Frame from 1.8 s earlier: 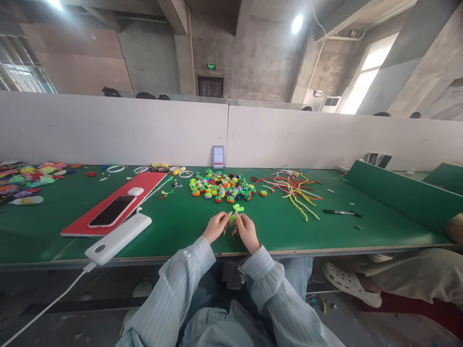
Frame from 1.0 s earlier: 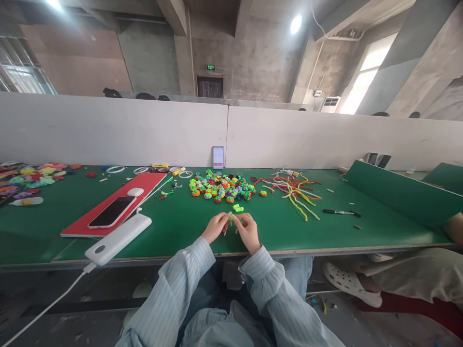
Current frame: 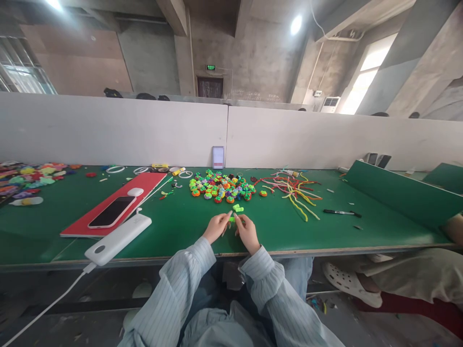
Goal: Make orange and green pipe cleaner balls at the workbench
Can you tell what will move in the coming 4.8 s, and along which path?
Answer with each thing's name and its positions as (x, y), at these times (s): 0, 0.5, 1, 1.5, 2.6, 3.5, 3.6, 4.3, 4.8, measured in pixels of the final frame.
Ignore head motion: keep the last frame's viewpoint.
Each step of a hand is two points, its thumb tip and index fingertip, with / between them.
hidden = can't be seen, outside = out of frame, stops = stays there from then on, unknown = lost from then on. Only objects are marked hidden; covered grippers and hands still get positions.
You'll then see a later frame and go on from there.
right hand: (235, 215)/(234, 222) (235, 215)/(239, 228) (235, 216)/(234, 221) (234, 215)/(237, 229) (240, 211)/(239, 224) (235, 214)/(232, 221) (237, 212)/(235, 222) (226, 223)/(226, 217) (228, 222)/(228, 219)

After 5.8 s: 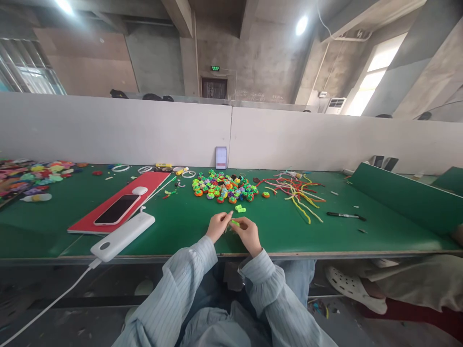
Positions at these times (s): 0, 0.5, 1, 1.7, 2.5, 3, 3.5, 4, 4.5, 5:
left hand: (232, 212)/(227, 225) (231, 210)/(224, 224) (230, 211)/(225, 224) (232, 212)/(228, 224) (234, 212)/(234, 223) stops
right hand: (230, 223)/(231, 221) (232, 224)/(231, 219) (235, 220)/(231, 220) (237, 222)/(232, 215) (236, 224)/(231, 217) (236, 225)/(231, 217) (237, 226)/(231, 216) (240, 220)/(231, 216) (240, 223)/(231, 216) (247, 218)/(233, 217)

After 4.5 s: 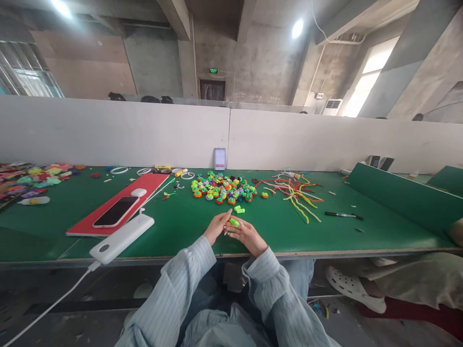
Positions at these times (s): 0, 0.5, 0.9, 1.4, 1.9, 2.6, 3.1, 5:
light green pipe cleaner coil: (234, 223) (236, 222) (236, 222) (238, 223) (237, 224) (237, 225) (239, 225) (254, 223)
right hand: (239, 224)/(230, 217) (247, 218)/(232, 218) (246, 221)/(234, 220) (246, 221)/(235, 220) (245, 223)/(236, 222) (243, 224)/(233, 220) (243, 224)/(235, 222) (257, 219)/(251, 218)

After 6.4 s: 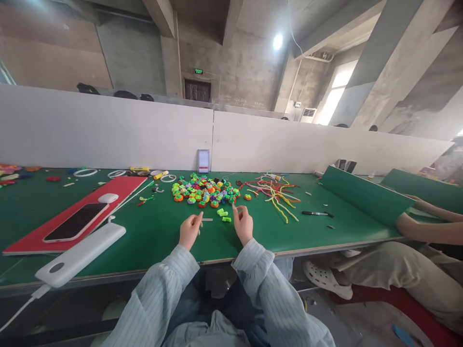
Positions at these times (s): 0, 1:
right hand: (233, 208)/(235, 210) (277, 210)/(278, 204)

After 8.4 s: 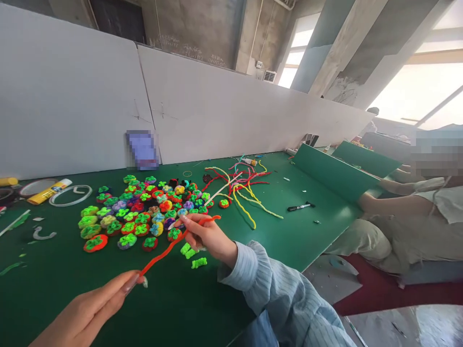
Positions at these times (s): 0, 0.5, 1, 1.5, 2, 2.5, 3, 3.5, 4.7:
light green pipe cleaner coil: (199, 262) (199, 262) (199, 262) (197, 262) (196, 261) (191, 258) (185, 255) hidden hidden
orange pipe cleaner: (163, 254) (153, 259) (133, 265) (143, 268) (141, 265) (143, 263) (146, 266) (141, 267) (147, 278)
right hand: (184, 217)/(173, 227) (175, 237)/(152, 261) (171, 263)/(180, 237) (186, 289)/(193, 255) (191, 271)/(201, 257) (195, 251)/(199, 253) (176, 250)/(165, 247) (168, 243)/(171, 259) (165, 251)/(166, 275)

